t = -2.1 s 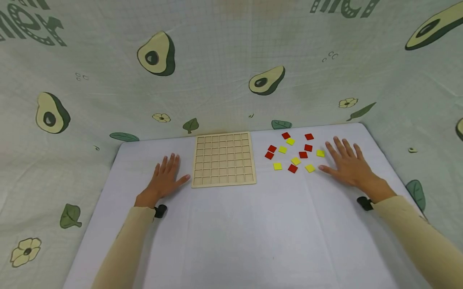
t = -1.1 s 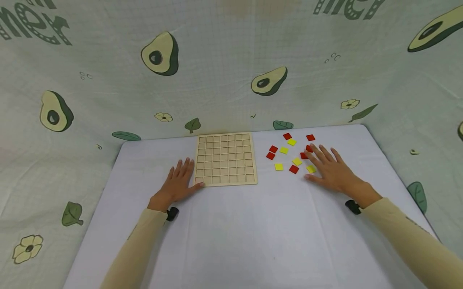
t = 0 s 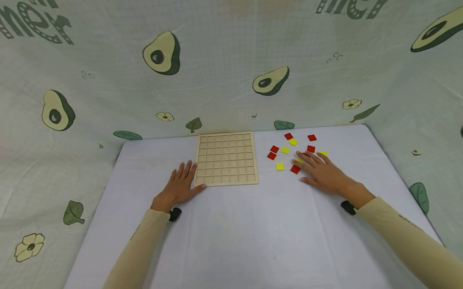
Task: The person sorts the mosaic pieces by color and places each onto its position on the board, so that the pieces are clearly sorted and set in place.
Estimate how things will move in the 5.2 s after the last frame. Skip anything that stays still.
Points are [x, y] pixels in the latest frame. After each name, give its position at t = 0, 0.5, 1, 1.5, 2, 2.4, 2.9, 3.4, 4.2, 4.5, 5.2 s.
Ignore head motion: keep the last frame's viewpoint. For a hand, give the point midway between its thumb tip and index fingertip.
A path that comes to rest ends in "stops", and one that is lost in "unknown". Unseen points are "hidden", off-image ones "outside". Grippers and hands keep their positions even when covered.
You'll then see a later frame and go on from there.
red square mosaic tile: [295, 169] [295, 169] [296, 173] [296, 173] [296, 175] [295, 176] [287, 172] [273, 168] [252, 164] [245, 164] [231, 163]
right hand: [301, 173] [300, 173] [299, 174] [299, 173] [300, 176] [301, 177] [293, 172] [277, 170] [254, 165] [247, 165] [232, 164]

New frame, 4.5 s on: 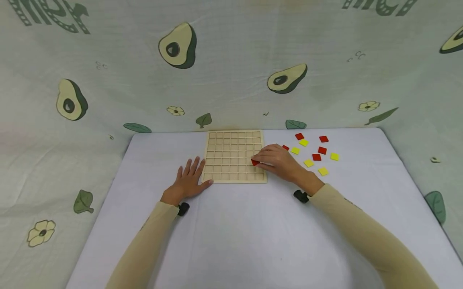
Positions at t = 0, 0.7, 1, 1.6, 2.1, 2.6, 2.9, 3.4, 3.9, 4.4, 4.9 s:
red square mosaic tile: [255, 162] [241, 161] [236, 160] [225, 155] [214, 153] [210, 153] stops
right hand: [257, 164] [242, 162] [236, 162] [223, 156] [213, 155] [210, 156] [210, 156] [209, 156] [209, 155] [216, 151] [245, 149]

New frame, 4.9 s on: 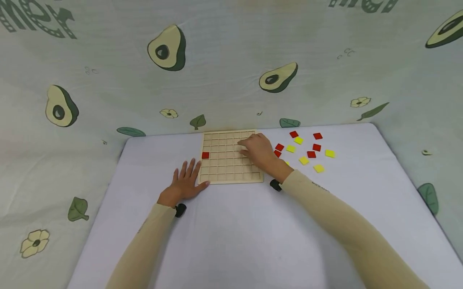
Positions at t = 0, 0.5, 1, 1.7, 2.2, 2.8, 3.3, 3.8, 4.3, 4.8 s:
red square mosaic tile: [278, 153] [278, 153] [278, 153] [277, 154] [276, 154] [274, 154] [250, 151] [221, 152] [215, 153] [213, 154]
right hand: [240, 149] [266, 153] [284, 153] [280, 157] [279, 157] [277, 155] [252, 152] [222, 153] [216, 155] [214, 156]

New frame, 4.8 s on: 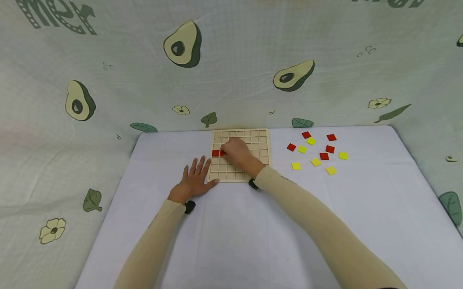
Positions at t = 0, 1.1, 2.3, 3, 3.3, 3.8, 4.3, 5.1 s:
right hand: [224, 154] [220, 155] [223, 155] [266, 147] [287, 147] [296, 149] [294, 150] [292, 150]

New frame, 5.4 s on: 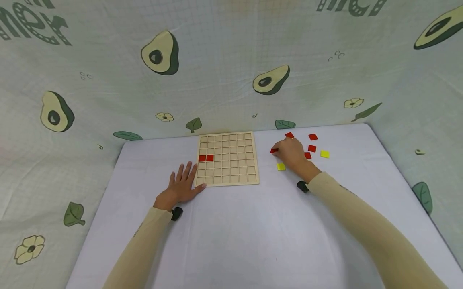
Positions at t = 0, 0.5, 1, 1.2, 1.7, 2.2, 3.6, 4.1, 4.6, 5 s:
red square mosaic tile: [273, 150] [273, 152] [266, 151] [261, 152] [249, 152] [236, 153] [218, 155] stops
right hand: [276, 151] [276, 152] [268, 152] [263, 153] [250, 153] [237, 153] [217, 157] stops

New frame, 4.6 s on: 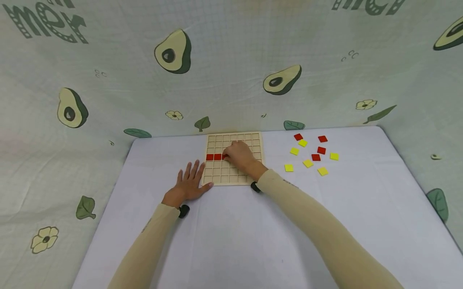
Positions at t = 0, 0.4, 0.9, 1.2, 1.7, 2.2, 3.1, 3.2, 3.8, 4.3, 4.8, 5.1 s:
right hand: [225, 159] [225, 159] [226, 160] [227, 161] [241, 154] [275, 151] [316, 156] [318, 157] [321, 159] stops

